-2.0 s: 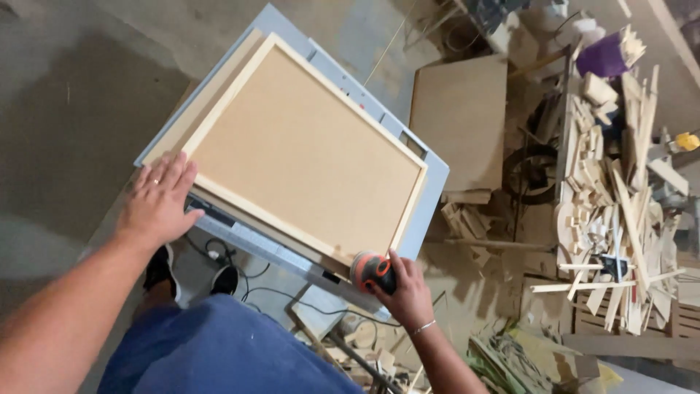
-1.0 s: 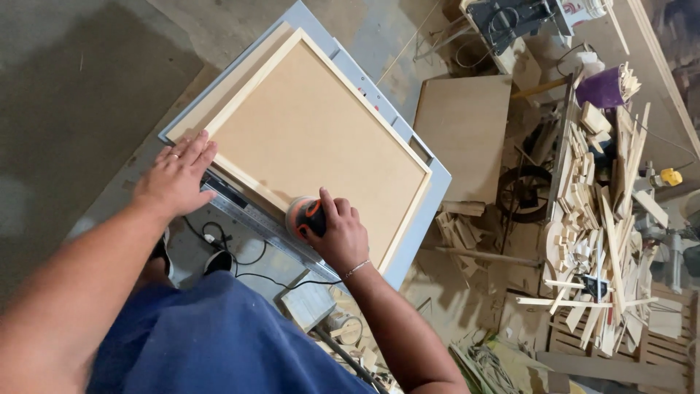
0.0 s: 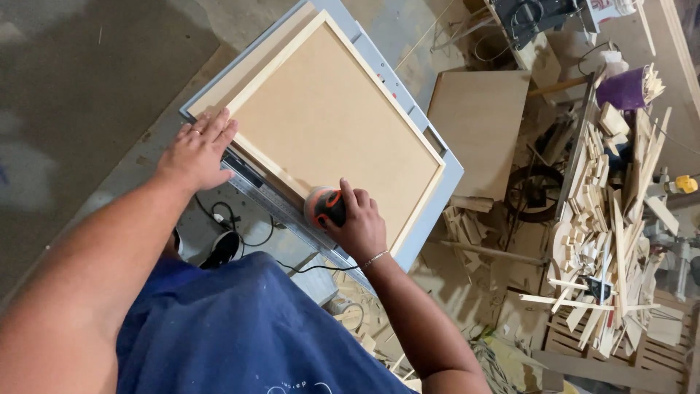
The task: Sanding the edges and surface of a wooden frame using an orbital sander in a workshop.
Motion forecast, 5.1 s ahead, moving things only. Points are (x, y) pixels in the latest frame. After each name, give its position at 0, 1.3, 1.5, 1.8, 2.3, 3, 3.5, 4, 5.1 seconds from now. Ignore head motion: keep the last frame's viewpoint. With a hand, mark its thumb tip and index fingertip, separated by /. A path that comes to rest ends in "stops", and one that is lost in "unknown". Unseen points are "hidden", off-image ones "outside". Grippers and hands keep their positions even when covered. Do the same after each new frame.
orange and black orbital sander: (326, 209) (327, 202) (315, 188) (298, 165) (338, 192) (384, 248) (395, 268) (364, 244) (244, 142)
left hand: (229, 178)/(233, 126) (224, 182)/(228, 126) (225, 183)/(229, 127) (221, 182)/(228, 127) (221, 183)/(231, 128) (226, 181)/(232, 127) (231, 139)/(243, 105) (234, 118)/(252, 89) (228, 110)/(248, 90)
right hand: (327, 226)/(343, 182) (322, 222)/(339, 179) (304, 206)/(324, 162) (285, 184)/(304, 136) (326, 207)/(349, 167) (377, 259)/(405, 235) (393, 272)/(424, 258) (361, 248)/(399, 233) (231, 156)/(271, 119)

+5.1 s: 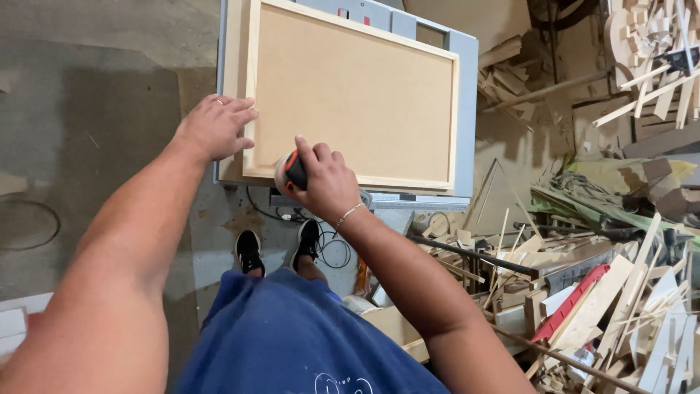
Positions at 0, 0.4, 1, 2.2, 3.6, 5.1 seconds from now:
orange and black orbital sander: (293, 173) (257, 172) (253, 165) (401, 182) (460, 186) (444, 187)
left hand: (253, 146)/(254, 115) (246, 131)/(254, 117) (238, 133)/(250, 114) (266, 164)/(256, 112) (359, 186)/(347, 142) (357, 185)/(344, 142)
right hand: (292, 190)/(299, 139) (250, 191)/(247, 137) (248, 187)/(247, 137) (402, 191)/(426, 154) (461, 191)/(488, 162) (442, 194)/(469, 163)

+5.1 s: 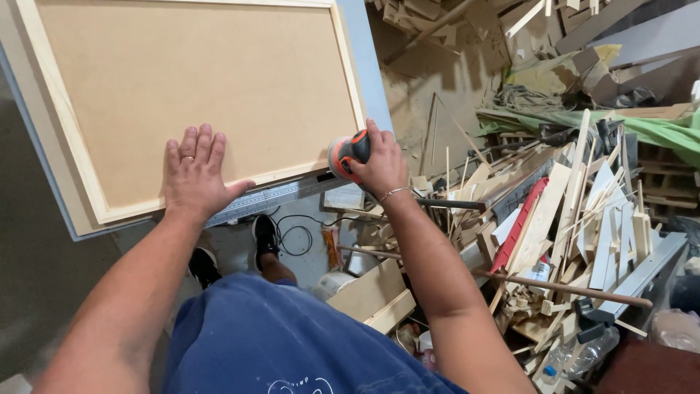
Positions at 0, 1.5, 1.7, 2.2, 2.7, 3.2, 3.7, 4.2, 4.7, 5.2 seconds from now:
orange and black orbital sander: (351, 155) (289, 165) (309, 163) (363, 148) (322, 159) (326, 153) (362, 136) (357, 96) (348, 52) (356, 91)
right hand: (351, 164)/(370, 121) (293, 182)/(299, 131) (312, 177)/(324, 129) (364, 153)/(387, 114) (320, 169)/(336, 124) (324, 164)/(342, 118) (362, 141)/(383, 101) (359, 98)/(376, 54) (349, 53)/(361, 3) (357, 99)/(369, 52)

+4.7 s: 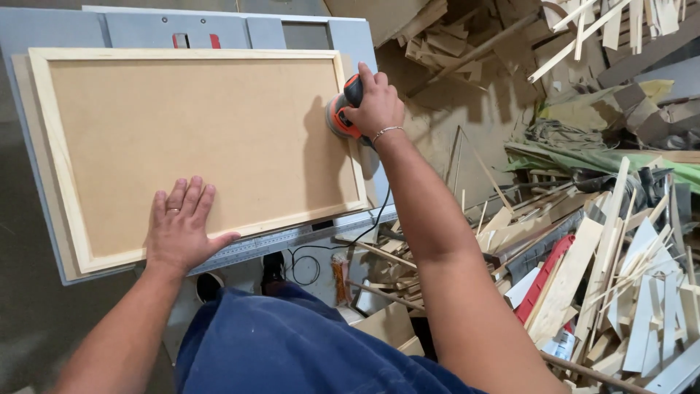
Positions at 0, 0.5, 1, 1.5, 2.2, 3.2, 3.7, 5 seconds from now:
orange and black orbital sander: (348, 112) (354, 150) (359, 189) (354, 134) (348, 133) (345, 76) (343, 48) (344, 91)
left hand: (237, 235)/(211, 190) (235, 234)/(210, 187) (234, 233)/(210, 186) (236, 235)/(212, 187) (237, 235)/(209, 185) (253, 221)/(222, 177) stops
right hand: (349, 113)/(362, 67) (353, 158)/(368, 113) (359, 201)/(376, 157) (356, 141)/(371, 95) (353, 138)/(367, 93) (345, 78)/(359, 29) (345, 41)/outside (350, 103)/(348, 51)

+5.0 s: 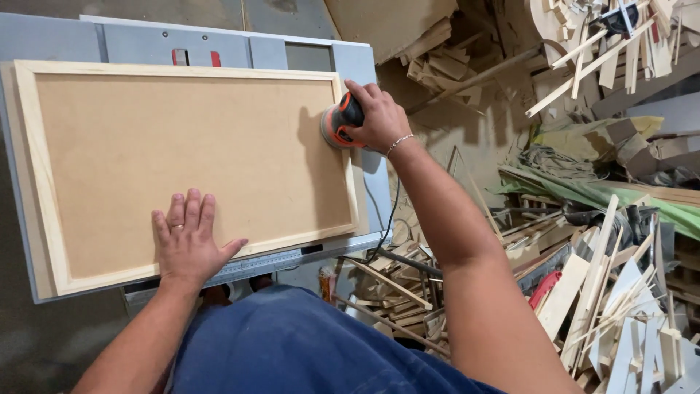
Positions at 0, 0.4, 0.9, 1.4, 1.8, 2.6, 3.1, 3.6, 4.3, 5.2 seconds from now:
orange and black orbital sander: (342, 121) (350, 153) (362, 185) (350, 178) (345, 129) (339, 76) (335, 71) (340, 76) (342, 101) (330, 70)
right hand: (348, 134)/(348, 84) (358, 167)/(355, 120) (371, 201)/(378, 162) (355, 193)/(360, 152) (349, 142)/(357, 99) (343, 75)/(352, 35) (342, 70)/(349, 32) (347, 75)/(353, 38) (347, 103)/(360, 64) (337, 69)/(344, 32)

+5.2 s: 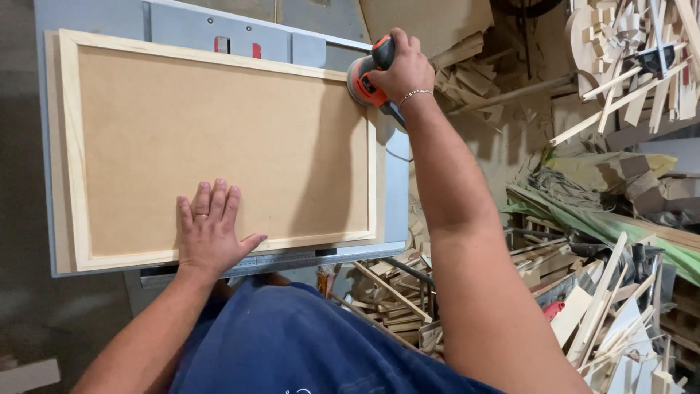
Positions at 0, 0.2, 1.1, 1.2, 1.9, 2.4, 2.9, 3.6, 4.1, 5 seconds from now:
orange and black orbital sander: (371, 76) (379, 85) (379, 83) (373, 79) (381, 88) (378, 125) (378, 164) (384, 221) (379, 220) (380, 135)
right hand: (378, 76)/(391, 39) (387, 83)/(401, 48) (385, 78)/(403, 48) (379, 77)/(395, 41) (389, 88)/(403, 54) (381, 132)/(399, 90) (381, 176)/(395, 135) (388, 240)/(402, 200) (384, 239)/(396, 199) (383, 146)/(399, 103)

